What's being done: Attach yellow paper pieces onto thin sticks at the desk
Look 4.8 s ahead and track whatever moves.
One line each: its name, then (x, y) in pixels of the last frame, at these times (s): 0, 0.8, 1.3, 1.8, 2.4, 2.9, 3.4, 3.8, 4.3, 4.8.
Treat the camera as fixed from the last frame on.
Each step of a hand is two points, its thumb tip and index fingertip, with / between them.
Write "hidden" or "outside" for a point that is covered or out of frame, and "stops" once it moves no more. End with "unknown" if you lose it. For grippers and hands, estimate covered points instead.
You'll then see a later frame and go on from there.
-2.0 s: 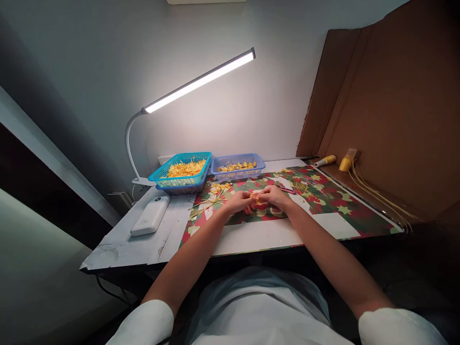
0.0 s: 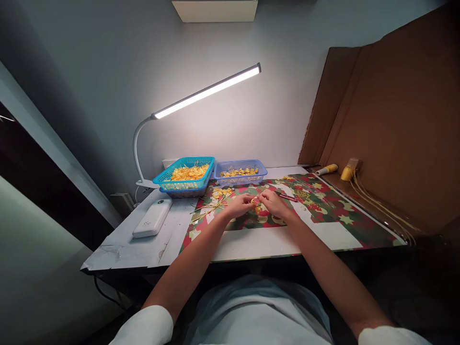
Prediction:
yellow paper flower on a thin stick: (256, 201) (248, 202) (252, 201) (255, 202) (256, 203) (248, 191) (252, 194) (250, 188) (256, 198) (261, 206)
left hand: (256, 205)/(253, 210) (245, 203)/(242, 206) (249, 204)/(248, 207) (251, 204)/(247, 208) (256, 206)/(252, 210) (250, 191)/(246, 196) (254, 194)/(253, 196) (249, 190)/(245, 192) (253, 200)/(251, 200) (259, 207)/(258, 208)
right hand: (257, 196)/(262, 204) (276, 184)/(277, 190) (280, 177)/(272, 182) (280, 178)/(284, 175) (284, 176)/(289, 176) (256, 203)/(257, 205) (262, 199)/(268, 203) (265, 192)/(274, 198) (277, 183)/(282, 189) (262, 192)/(268, 196)

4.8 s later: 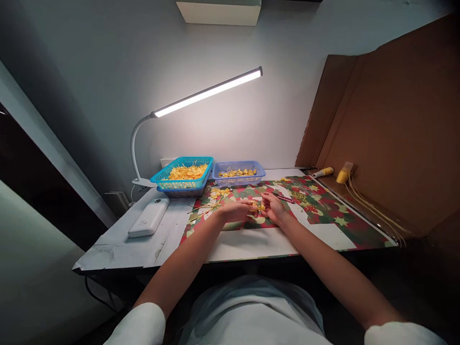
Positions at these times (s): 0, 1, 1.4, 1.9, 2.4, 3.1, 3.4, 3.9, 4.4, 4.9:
right hand: (260, 193)/(266, 197) (274, 193)/(275, 198) (268, 201)/(269, 207) stops

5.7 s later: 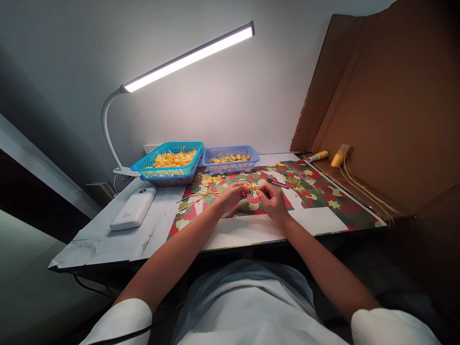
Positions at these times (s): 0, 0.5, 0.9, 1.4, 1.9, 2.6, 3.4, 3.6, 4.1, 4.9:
right hand: (258, 192)/(260, 197) (256, 192)/(257, 197) (256, 190)/(257, 195) (256, 190)/(257, 195) (256, 192)/(258, 197) (254, 187)/(256, 193) (254, 189)/(252, 189) (255, 189)/(253, 190) (255, 188)/(251, 190) (267, 183)/(264, 186)

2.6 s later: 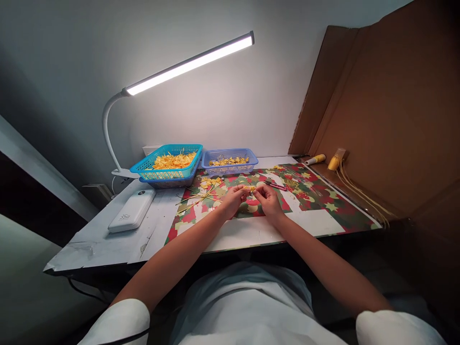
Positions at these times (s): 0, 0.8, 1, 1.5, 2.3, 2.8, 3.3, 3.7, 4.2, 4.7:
right hand: (253, 190)/(255, 195) (253, 191)/(251, 191) (254, 192)/(252, 192) (254, 190)/(251, 192) (266, 186)/(263, 188) (281, 174)/(279, 177) (274, 164)/(273, 169) (251, 187)/(249, 190) (251, 191)/(250, 192) (253, 192)/(252, 195)

